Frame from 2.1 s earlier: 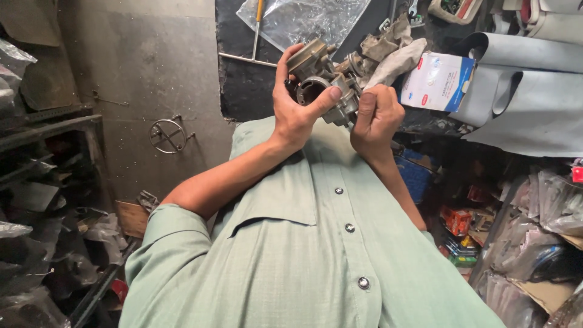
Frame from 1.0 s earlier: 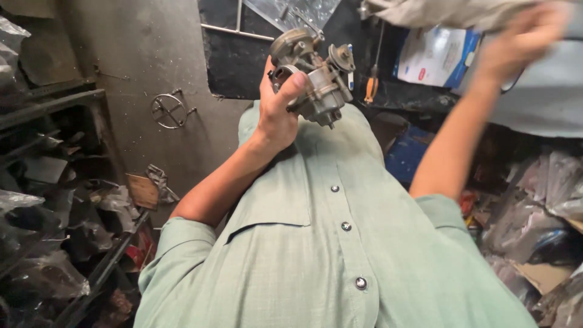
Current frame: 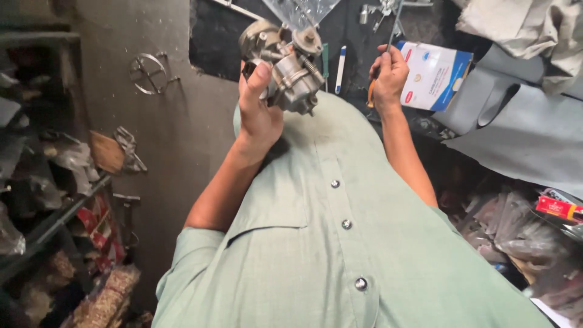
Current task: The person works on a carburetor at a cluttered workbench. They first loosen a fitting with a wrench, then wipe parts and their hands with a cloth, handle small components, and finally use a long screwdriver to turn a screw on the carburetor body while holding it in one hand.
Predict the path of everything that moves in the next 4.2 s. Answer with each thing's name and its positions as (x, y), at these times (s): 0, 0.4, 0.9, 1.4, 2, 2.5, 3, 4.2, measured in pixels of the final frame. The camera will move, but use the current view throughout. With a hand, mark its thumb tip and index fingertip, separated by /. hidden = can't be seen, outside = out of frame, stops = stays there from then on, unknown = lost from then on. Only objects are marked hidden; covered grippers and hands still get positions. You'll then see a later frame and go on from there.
metal carburetor: (284, 66) (279, 62) (291, 65) (294, 63) (276, 29) (309, 22) (319, 19) (343, 80)
long orange-handled screwdriver: (389, 44) (377, 48) (358, 34) (331, 58) (328, 82) (348, 85) (373, 78) (397, 113)
left hand: (265, 68)/(284, 46) (263, 56)/(278, 45) (271, 54)/(293, 48) (270, 50)/(300, 47) (250, 4)/outside outside outside (314, 35)/(392, 81)
right hand: (385, 53)/(378, 50) (379, 48)/(370, 43) (366, 32)/(354, 27) (347, 54)/(336, 66) (357, 120)/(355, 118) (369, 144)/(368, 143) (381, 140)/(381, 144) (371, 2)/outside

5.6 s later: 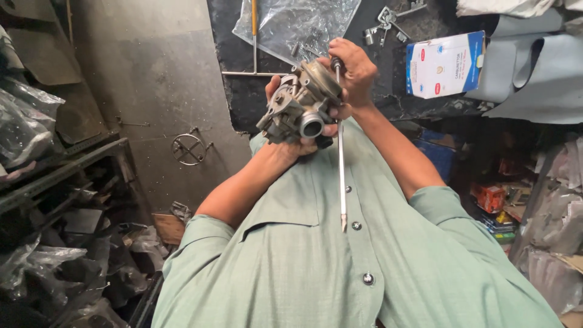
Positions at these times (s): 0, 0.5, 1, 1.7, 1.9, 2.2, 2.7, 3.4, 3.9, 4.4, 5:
metal carburetor: (302, 106) (300, 95) (289, 73) (230, 58) (232, 62) (233, 62) (229, 64) (226, 67) (230, 68) (216, 81) (214, 92)
long orange-handled screwdriver: (341, 137) (366, 102) (430, 54) (360, 121) (355, 122) (353, 121) (348, 121) (345, 113) (348, 106) (337, 105) (330, 109)
left hand: (270, 76)/(344, 94) (268, 69)/(330, 69) (263, 71)/(292, 56) (204, 56)/(230, 40) (206, 58)/(232, 42) (211, 59)/(237, 46) (216, 64)/(216, 52) (220, 60)/(214, 55) (225, 62)/(215, 55) (215, 75)/(202, 68) (211, 87)/(204, 80)
right hand: (320, 56)/(334, 49) (332, 75)/(337, 63) (418, 111)/(432, 84) (407, 177)/(417, 158) (404, 177)/(412, 157) (402, 178)/(409, 158) (395, 189)/(401, 164) (398, 166)/(408, 153) (409, 161)/(408, 150) (397, 150)/(395, 145) (385, 156)/(396, 142)

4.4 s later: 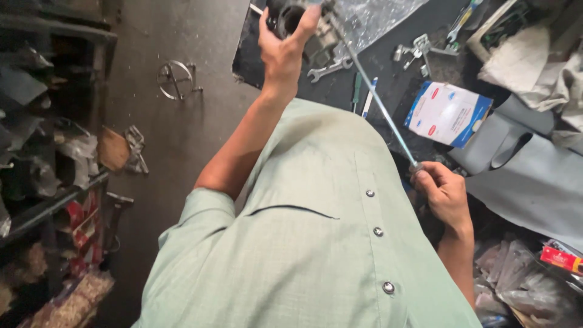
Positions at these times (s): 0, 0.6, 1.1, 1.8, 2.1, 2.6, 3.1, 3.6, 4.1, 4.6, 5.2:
metal carburetor: (303, 22) (294, 32) (297, 34) (323, 36) (324, 46) (319, 62) (314, 67) (312, 66) (309, 66) (310, 65) (303, 66)
long orange-handled screwdriver: (383, 109) (377, 110) (381, 115) (387, 113) (392, 127) (387, 129) (388, 133) (388, 134) (390, 135) (390, 136) (393, 127)
left hand: (313, 14)/(292, 2) (299, 24)/(287, 16) (301, 28)/(289, 17) (349, 57)/(299, 0) (350, 65)/(303, 12) (340, 69)/(295, 38) (332, 71)/(295, 49) (329, 69)/(290, 49) (325, 68)/(288, 50) (329, 69)/(290, 49) (312, 54)/(284, 59)
right hand: (418, 174)/(416, 169) (407, 174)/(421, 167) (409, 170)/(428, 161) (413, 167)/(410, 161) (410, 175)/(423, 166) (423, 169)/(426, 157) (429, 171)/(435, 159) (426, 170)/(437, 158) (426, 173)/(437, 156) (428, 175)/(438, 158) (446, 159)/(446, 151)

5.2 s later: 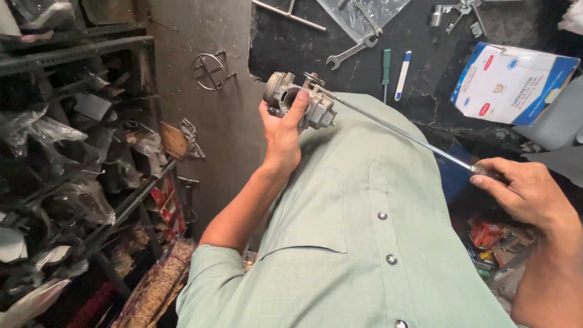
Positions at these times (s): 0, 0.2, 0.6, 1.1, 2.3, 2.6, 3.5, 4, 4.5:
metal carburetor: (298, 100) (300, 101) (303, 101) (302, 101) (305, 96) stops
long orange-handled screwdriver: (414, 140) (414, 145) (419, 146) (417, 145) (424, 147) stops
left hand: (302, 94)/(280, 89) (304, 93)/(285, 88) (305, 93)/(290, 87) (304, 92)/(294, 85) (308, 88)/(290, 84) (309, 86)/(291, 80) (311, 88)/(291, 81) stops
right hand: (477, 182)/(479, 170) (471, 190)/(486, 163) (484, 184)/(490, 170) (486, 182)/(496, 170) (482, 186)/(492, 168) (480, 190)/(493, 166) (492, 181)/(490, 168) (485, 185)/(497, 166) (484, 188)/(483, 167)

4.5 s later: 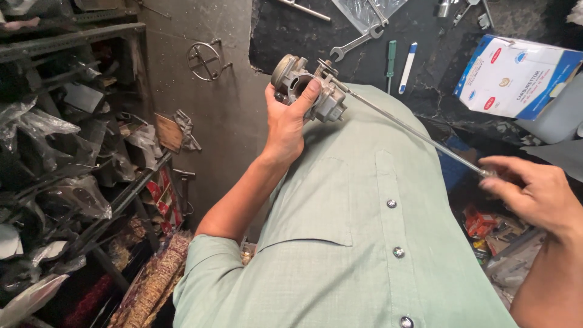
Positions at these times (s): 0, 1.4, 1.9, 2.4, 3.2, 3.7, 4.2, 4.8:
metal carburetor: (307, 87) (299, 86) (294, 92) (293, 98) (291, 102) (286, 105) (283, 136) (291, 117)
long orange-handled screwdriver: (428, 141) (429, 127) (425, 119) (424, 119) (421, 116) (419, 116) (443, 111) (436, 118)
left hand: (314, 84)/(290, 72) (339, 114)/(266, 57) (335, 120)/(258, 62) (335, 125)/(256, 69) (333, 129)/(254, 74) (329, 133)/(247, 78) (350, 176)/(217, 104) (341, 162)/(238, 78)
right hand: (485, 185)/(485, 163) (464, 178)/(482, 165) (453, 169)/(469, 158) (455, 166)/(455, 153) (449, 169)/(461, 156) (458, 170)/(447, 166) (438, 197)/(458, 181) (454, 195)/(468, 184)

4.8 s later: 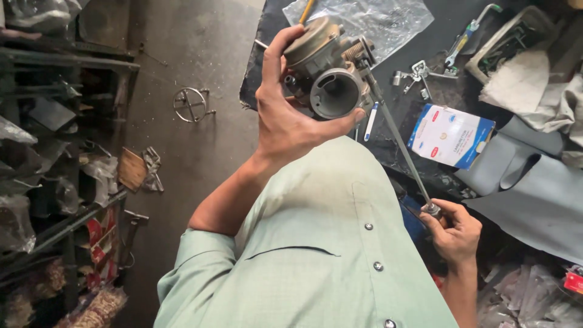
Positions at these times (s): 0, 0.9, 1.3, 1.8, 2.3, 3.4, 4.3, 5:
metal carburetor: (330, 68) (318, 63) (326, 56) (318, 57) (298, 62) (283, 62) (303, 76) (296, 76)
long orange-handled screwdriver: (403, 148) (399, 146) (402, 153) (406, 165) (405, 159) (401, 151) (410, 146) (410, 146)
left hand: (360, 112)/(300, 32) (350, 110)/(289, 27) (352, 103)/(299, 16) (339, 90)/(303, 22) (316, 88)/(276, 28) (306, 90)/(262, 32) (335, 110)/(273, 47) (329, 106)/(269, 47)
right hand: (423, 212)/(433, 201) (412, 214)/(406, 205) (412, 219)/(421, 207) (433, 233)/(450, 228) (431, 236)/(457, 221) (429, 234)/(449, 217) (427, 207)/(425, 205) (423, 194)/(434, 192)

